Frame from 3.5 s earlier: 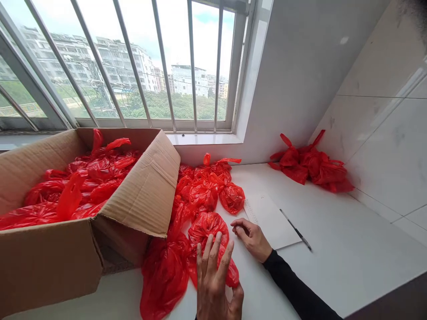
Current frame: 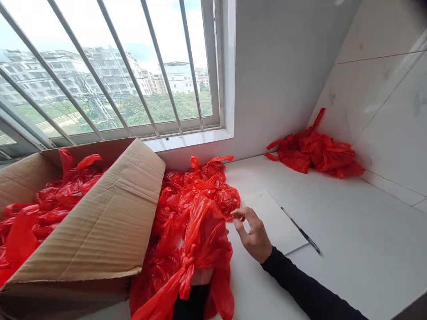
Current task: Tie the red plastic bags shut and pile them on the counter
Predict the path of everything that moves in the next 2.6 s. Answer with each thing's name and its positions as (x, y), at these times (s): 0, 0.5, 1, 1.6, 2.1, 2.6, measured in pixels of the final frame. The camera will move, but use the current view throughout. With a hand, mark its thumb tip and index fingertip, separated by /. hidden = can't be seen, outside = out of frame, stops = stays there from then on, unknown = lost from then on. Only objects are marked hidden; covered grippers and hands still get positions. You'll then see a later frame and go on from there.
knotted red plastic bag: hidden hidden (219, 238) (235, 245) stops
right hand: (237, 220)/(231, 215) (220, 215)/(216, 200) (245, 204)/(239, 198) (239, 213)/(233, 209) (239, 214)/(236, 213) (238, 215)/(237, 218)

